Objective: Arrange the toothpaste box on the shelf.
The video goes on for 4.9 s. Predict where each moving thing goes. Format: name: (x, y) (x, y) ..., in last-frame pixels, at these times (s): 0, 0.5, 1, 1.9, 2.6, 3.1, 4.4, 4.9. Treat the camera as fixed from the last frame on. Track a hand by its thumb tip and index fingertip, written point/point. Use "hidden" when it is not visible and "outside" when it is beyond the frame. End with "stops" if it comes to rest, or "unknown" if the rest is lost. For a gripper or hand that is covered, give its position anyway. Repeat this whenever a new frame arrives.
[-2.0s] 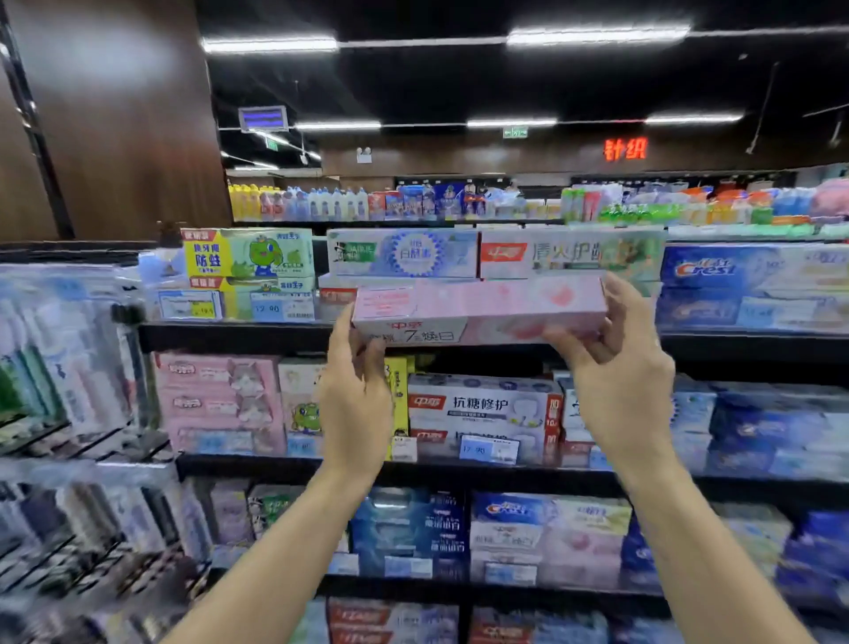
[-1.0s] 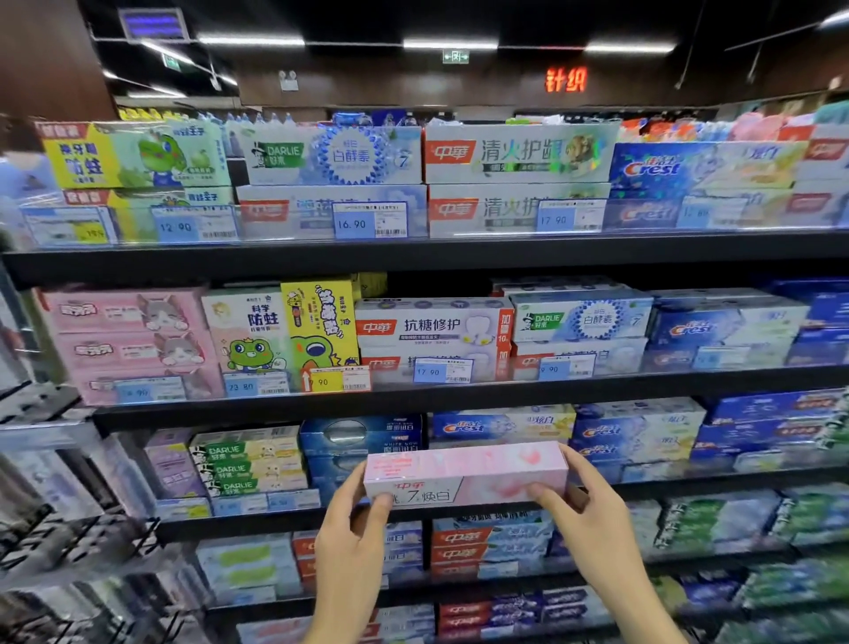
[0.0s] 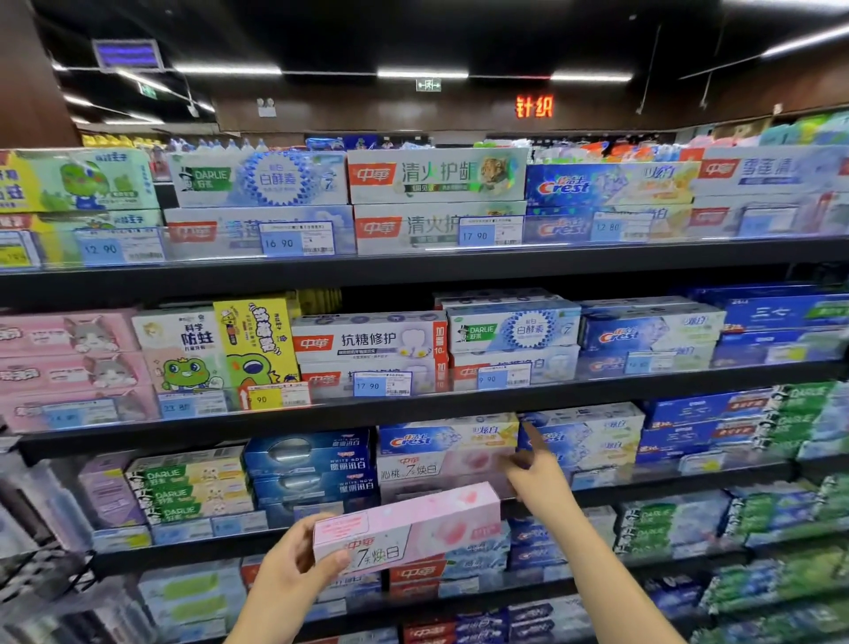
pink Zhonghua toothpaste box: (407, 530) (402, 524) (398, 526) (447, 528) (569, 524) (554, 485) (611, 311) (577, 323)
blue and yellow Crest toothpaste box: (447, 434) (447, 434) (439, 438) (526, 477) (638, 457) (631, 409) (626, 134) (617, 140)
left hand: (350, 562)/(339, 529) (346, 561)/(336, 527) (344, 558)/(330, 526) (384, 553)/(381, 518) (546, 579)/(473, 526) (511, 528)/(457, 490) (614, 349)/(517, 322) (527, 350)/(500, 326)
right hand: (498, 456)/(518, 421) (497, 449)/(513, 423) (492, 453)/(501, 429) (585, 513)/(592, 491) (683, 473)/(683, 452) (686, 428)/(683, 406) (687, 120)/(675, 129) (724, 103)/(725, 76)

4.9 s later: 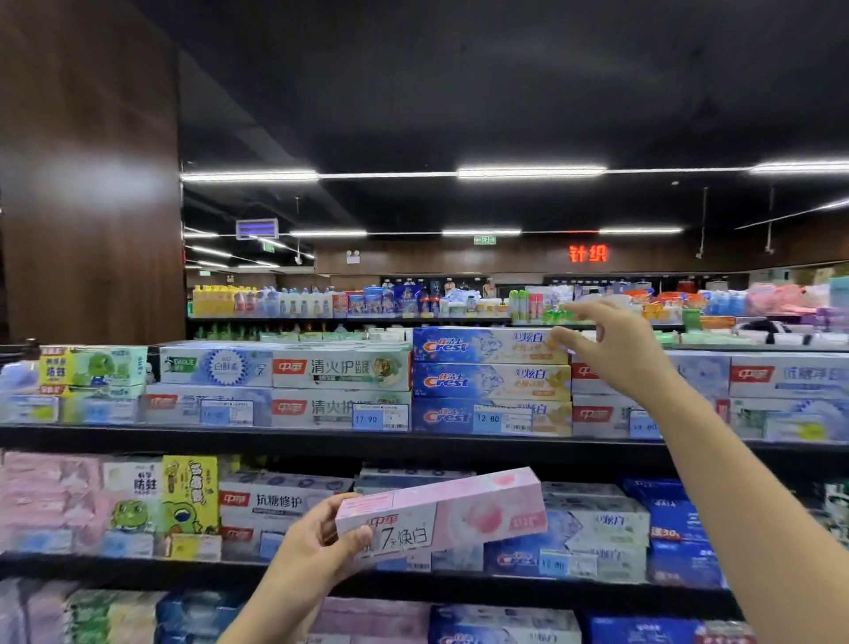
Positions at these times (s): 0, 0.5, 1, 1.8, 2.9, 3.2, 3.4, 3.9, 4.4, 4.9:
pink Zhonghua toothpaste box: (442, 514) (370, 611) outside (346, 637) (350, 617) stops
left hand: (374, 540)/(367, 509) (292, 633)/(292, 593) outside outside/(268, 633) (292, 638)/(284, 641) (287, 637)/(285, 642) (286, 639)/(286, 641) outside/(287, 639) outside outside
right hand: (555, 329)/(566, 305) (457, 590)/(467, 573) outside (412, 641)/outside outside outside outside outside outside outside

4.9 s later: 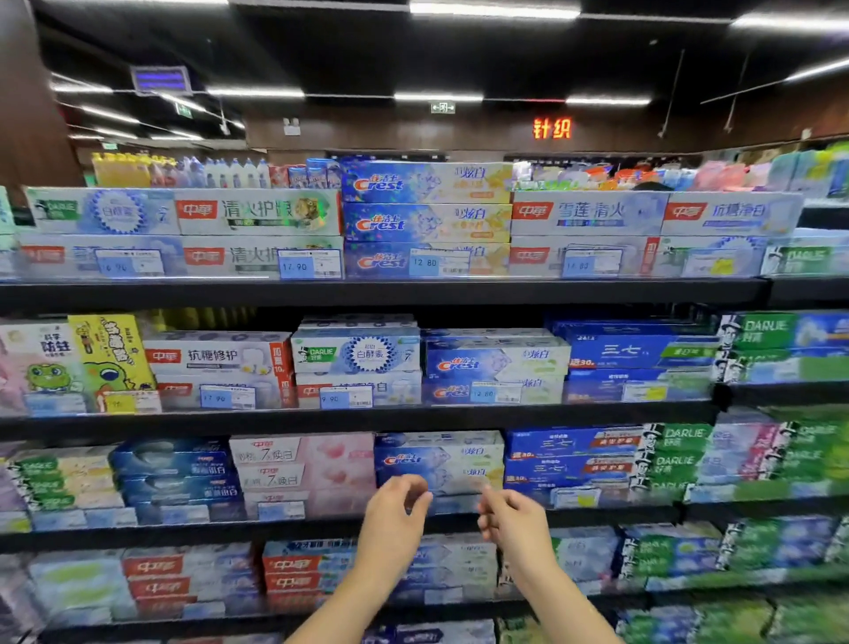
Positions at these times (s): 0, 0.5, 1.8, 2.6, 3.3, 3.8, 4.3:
blue and pale green Crest toothpaste box: (439, 453) (439, 453) (455, 469) (506, 338) (500, 331) stops
left hand: (429, 497)/(431, 488) (455, 505)/(454, 464) (420, 486)/(373, 465) (443, 357)/(432, 336) (443, 342)/(418, 337) (444, 332)/(429, 323) (369, 180)/(316, 162)
right hand: (486, 489)/(479, 507) (500, 483)/(498, 497) (517, 466)/(514, 492) (582, 328)/(557, 361) (561, 331)/(556, 361) (545, 322)/(545, 356) (486, 166)/(516, 158)

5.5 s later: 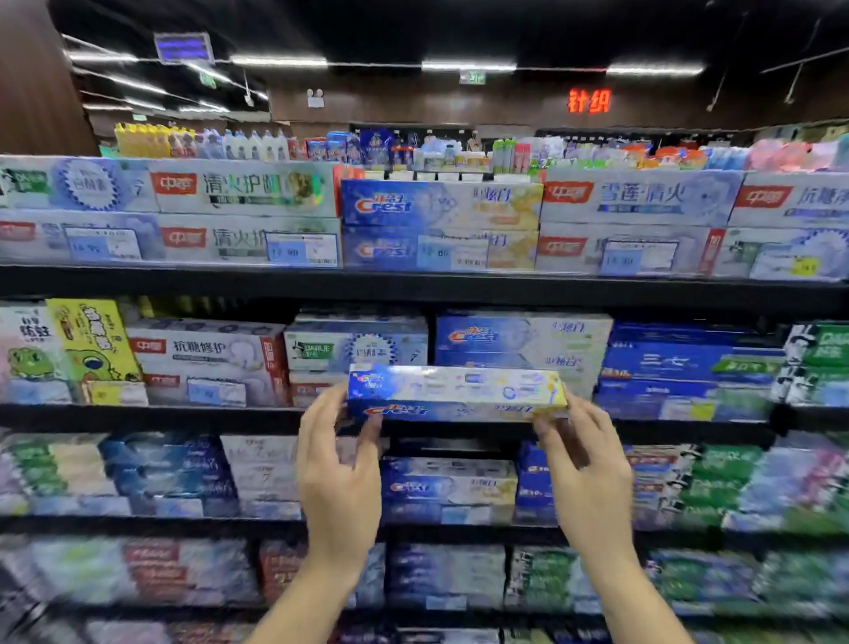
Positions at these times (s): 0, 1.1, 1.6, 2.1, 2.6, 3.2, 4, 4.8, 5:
blue and yellow Crest toothpaste box: (456, 393) (452, 451) (450, 439) (442, 444) (442, 444) hidden hidden hidden hidden
light blue Darlie toothpaste box: (77, 185) (77, 185) (77, 185) (77, 185) (77, 185) (77, 185) (95, 182) stops
white and green Zhonghua toothpaste box: (243, 187) (243, 187) (243, 187) (243, 187) (243, 187) (243, 187) (248, 182) (237, 181) (232, 165)
left hand: (372, 420)/(347, 389) (387, 481)/(379, 476) (385, 478)/(380, 475) (391, 478)/(388, 482) (381, 461)/(380, 458) (157, 261)/(149, 257) (52, 152)/(85, 145) (76, 171)/(83, 156) (83, 180)/(90, 150)
right hand: (544, 429)/(552, 391) (520, 488)/(525, 479) (515, 482)/(519, 483) (514, 469)/(508, 498) (443, 428)/(442, 452) (222, 221)/(235, 233) (222, 167)/(237, 157) (226, 178)/(221, 152) (225, 157)/(215, 130)

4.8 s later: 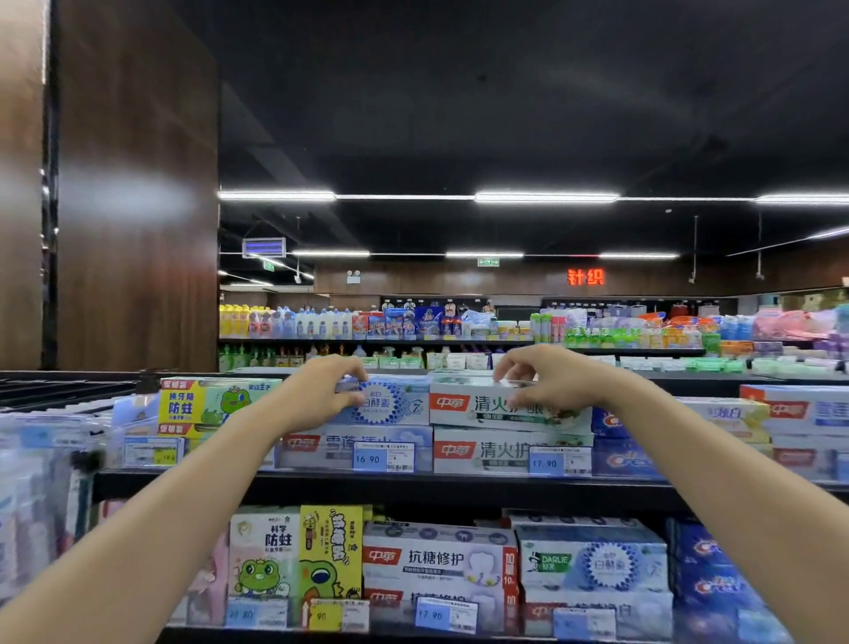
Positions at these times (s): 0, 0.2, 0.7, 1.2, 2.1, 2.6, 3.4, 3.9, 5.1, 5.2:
light blue Darlie toothpaste box: (365, 401) (367, 402) (362, 377) (514, 345) outside outside (643, 333) (485, 335) (523, 360) (538, 352)
pale blue Zhonghua snow lotus toothpaste box: (807, 410) (807, 410) (807, 410) (807, 410) (803, 411) (797, 370) (496, 356) (324, 387) (363, 399) (376, 396)
left hand: (367, 396)/(368, 382) (375, 403)/(380, 378) (371, 373)/(368, 346) (512, 362)/(516, 326) outside/(790, 364) (843, 376)/(808, 337) (507, 368)/(499, 336) (308, 386)/(319, 354) (361, 394)/(366, 372) (382, 386)/(378, 361)
right hand: (508, 405)/(496, 382) (515, 391)/(501, 369) (507, 393)/(491, 383) (557, 360)/(557, 304) outside outside (700, 339)/(692, 328) (514, 344)/(525, 318) (556, 363)/(569, 335) (575, 356)/(586, 330)

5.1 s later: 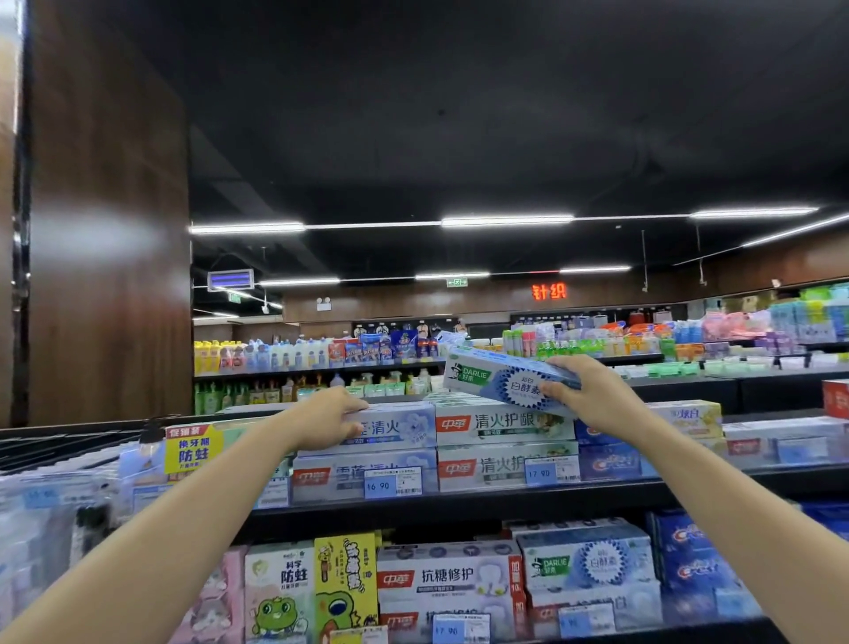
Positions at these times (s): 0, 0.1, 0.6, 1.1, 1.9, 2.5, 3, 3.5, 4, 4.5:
light blue Darlie toothpaste box: (511, 381) (524, 372) (668, 357) (780, 375) outside outside outside outside outside outside
white and lavender Zhonghua toothpaste box: (837, 397) (837, 397) (837, 397) (837, 397) (837, 397) (837, 397) outside (762, 387) (741, 406) (750, 406)
left hand: (366, 425)/(367, 403) (385, 415)/(377, 391) (557, 391)/(545, 378) (676, 407)/(664, 403) (672, 412)/(656, 408) (760, 405)/(737, 398) outside (823, 384)/(807, 363) (805, 402)/(787, 381) (838, 399)/(792, 372)
right hand: (541, 382)/(549, 356) (557, 375)/(564, 350) (706, 360)/(703, 335) (825, 374)/(813, 349) outside outside outside outside outside outside

